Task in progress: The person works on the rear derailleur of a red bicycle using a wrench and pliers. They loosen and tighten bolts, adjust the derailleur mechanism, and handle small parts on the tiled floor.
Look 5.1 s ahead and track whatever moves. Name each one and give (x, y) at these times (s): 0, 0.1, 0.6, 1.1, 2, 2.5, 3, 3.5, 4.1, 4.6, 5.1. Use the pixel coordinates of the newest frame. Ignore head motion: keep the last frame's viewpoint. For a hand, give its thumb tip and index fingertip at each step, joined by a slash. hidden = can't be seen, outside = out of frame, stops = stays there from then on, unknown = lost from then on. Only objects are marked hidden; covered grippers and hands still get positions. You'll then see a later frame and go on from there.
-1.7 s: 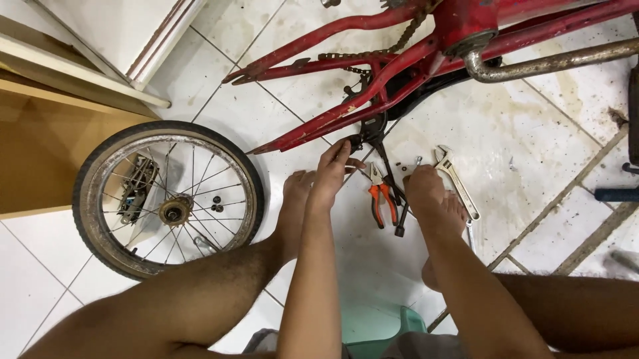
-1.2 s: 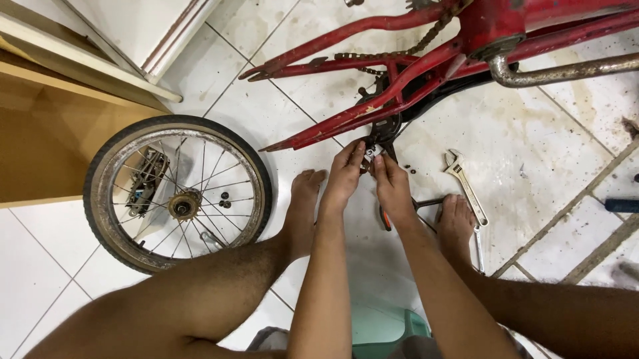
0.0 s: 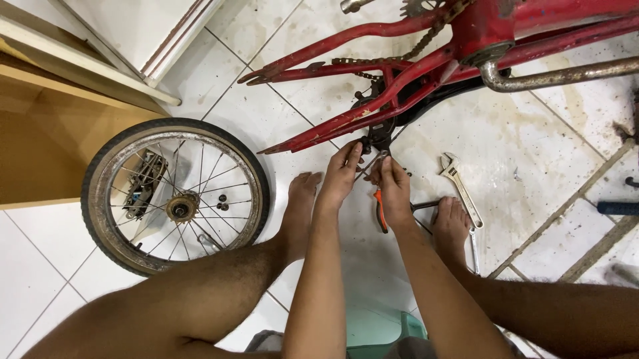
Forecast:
short silver combination wrench: (380, 158) (379, 158) (377, 157) (410, 171) (417, 177) stops
long silver combination wrench: (474, 252) (474, 252) (474, 252) (474, 252) (482, 248) (477, 212) (414, 159) (408, 150) (402, 145) (404, 153) (404, 156)
dark brake caliper with pads: (373, 135) (372, 135) (377, 136) (380, 135) (397, 136) (389, 137) (383, 137) (381, 134) (386, 133) (383, 132) (380, 134)
left hand: (359, 141)/(363, 140) (361, 142)/(366, 140) (357, 142)/(363, 140) (362, 152)/(369, 148) (390, 156)/(389, 150) (375, 154)/(380, 150) (376, 149)/(375, 144) (386, 158)/(376, 145) (385, 154)/(375, 145) stops
right hand: (387, 156)/(376, 175) (383, 158)/(371, 164) (378, 159)/(371, 162) (416, 187)/(421, 174) (473, 262)/(486, 265) (462, 209)/(456, 210) (403, 154)/(399, 155) (399, 147)/(397, 149) (392, 142)/(386, 148) (385, 143)/(380, 150) (386, 147)/(380, 154)

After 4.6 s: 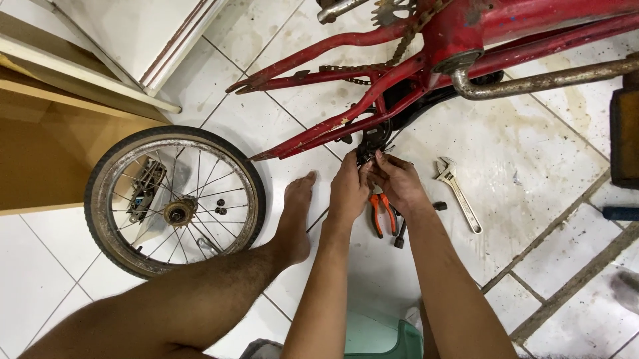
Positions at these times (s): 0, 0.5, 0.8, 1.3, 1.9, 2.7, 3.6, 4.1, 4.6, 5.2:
long silver combination wrench: (391, 160) (393, 163) (390, 162) (471, 181) (480, 204) (481, 212) stops
dark brake caliper with pads: (371, 139) (370, 140) (365, 140) (372, 138) (365, 132) (365, 136) (355, 137) stops
left hand: (369, 160)/(362, 153) (369, 160)/(361, 153) (364, 158)/(357, 152) (375, 162)/(369, 155) (360, 153)/(356, 146) (360, 158)/(355, 147) (346, 152)/(345, 143) (344, 155)/(342, 143) (333, 155)/(341, 147) (320, 131)/(326, 126)
right hand: (375, 150)/(371, 156) (376, 154)/(371, 160) (369, 151)/(366, 159) (466, 187)/(464, 188) (472, 222)/(486, 218) (456, 178)/(475, 169) (368, 149)/(370, 142) (355, 143)/(355, 140) stops

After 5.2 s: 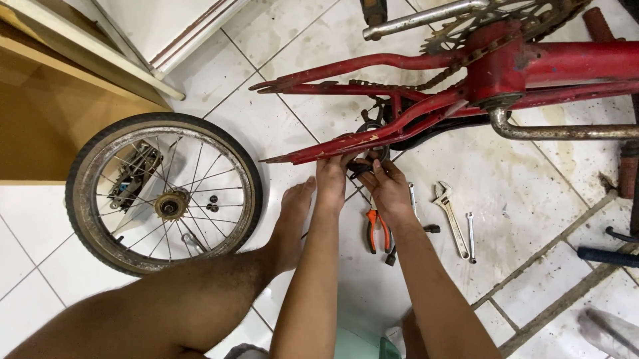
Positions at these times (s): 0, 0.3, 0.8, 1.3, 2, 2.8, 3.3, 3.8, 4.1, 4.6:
short silver combination wrench: (412, 199) (412, 199) (412, 199) (412, 199) (412, 199) (412, 199) (411, 199) (410, 198) (423, 187) (368, 107)
dark brake caliper with pads: (367, 152) (372, 152) (373, 153) (375, 154) (373, 150) (367, 120) (367, 121) (371, 122) (369, 120) (363, 119)
left hand: (339, 142)/(343, 137) (342, 148)/(347, 138) (342, 155)/(348, 140) (337, 149)/(340, 137) (298, 205)/(296, 187) (347, 109)/(355, 108) (356, 119)/(357, 124) (360, 114)/(361, 110) (356, 116)/(359, 107) (350, 112)/(358, 109)
right hand: (375, 157)/(370, 152) (377, 158)/(375, 155) (380, 162)/(379, 156) (382, 163)/(380, 158) (380, 163)/(377, 157) (371, 157)/(370, 146) (398, 177)/(402, 171) (410, 205)/(417, 207) (418, 204)/(422, 202) (380, 117)/(379, 113)

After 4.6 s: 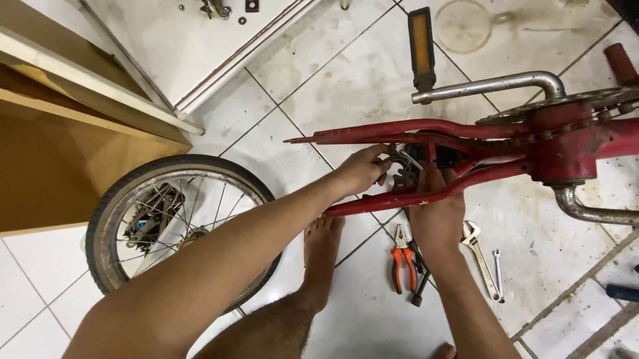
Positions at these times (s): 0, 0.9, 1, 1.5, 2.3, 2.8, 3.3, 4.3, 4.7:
short silver combination wrench: (408, 160) (402, 157) (399, 156) (402, 156) (434, 241) (437, 252) stops
long silver combination wrench: (498, 275) (498, 275) (498, 275) (498, 275) (498, 275) (502, 271) (505, 222) (407, 150) (407, 150)
right hand: (425, 174)/(424, 169) (413, 167)/(411, 163) (413, 168)/(412, 165) (421, 174)/(417, 166) (453, 255)/(450, 251) (498, 277)/(512, 280) (513, 231)/(509, 226) (421, 152)/(424, 151) (413, 153)/(418, 149)

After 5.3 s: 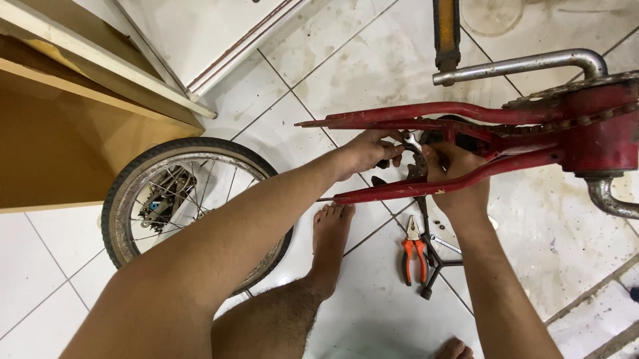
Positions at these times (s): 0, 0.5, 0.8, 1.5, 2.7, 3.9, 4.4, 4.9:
long silver combination wrench: (417, 145) (418, 146) (416, 146) (408, 146) (418, 144) (521, 282) stops
black Y-shaped socket wrench: (440, 264) (440, 264) (440, 264) (440, 264) (440, 264) (444, 263) (475, 254) (484, 212)
left hand: (398, 148)/(406, 144) (402, 151)/(406, 143) (402, 153)/(406, 143) (407, 156)/(405, 140) (407, 155)/(408, 143) (414, 160)/(419, 146) (405, 148)/(408, 143) (409, 152)/(411, 147)
right hand: (426, 149)/(425, 153) (429, 152)/(429, 159) (427, 154)/(426, 161) (417, 157)/(414, 167) (432, 152)/(432, 162) (443, 269)/(454, 266) (478, 253)/(479, 257) (461, 199)/(449, 199)

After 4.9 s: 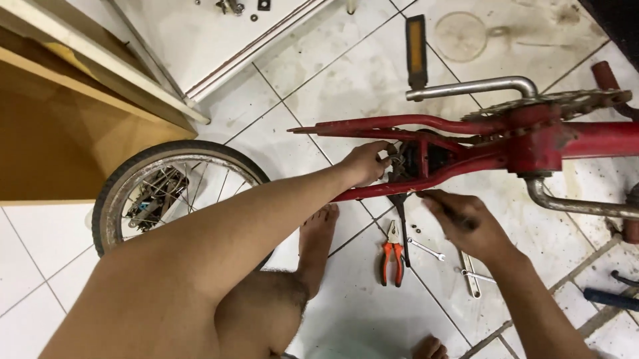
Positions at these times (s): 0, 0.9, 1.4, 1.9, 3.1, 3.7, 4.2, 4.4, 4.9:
black Y-shaped socket wrench: (449, 210) (413, 174) (411, 173) (414, 175) (426, 176) (428, 173) (443, 178) (441, 181) (431, 190)
left hand: (388, 159)/(389, 155) (386, 160)/(388, 151) (384, 158)/(388, 153) (385, 159)/(389, 152) (386, 165)/(376, 177) (388, 168)/(380, 179) (395, 165)/(385, 173) (392, 169)/(383, 172) (387, 179)/(383, 179)
right hand: (428, 197)/(420, 197) (401, 169)/(411, 165) (400, 171)/(407, 164) (401, 162)/(404, 168) (417, 163)/(410, 174) (407, 168)/(418, 168) (436, 172)/(443, 164) (430, 182)/(436, 178) (456, 186)/(429, 174)

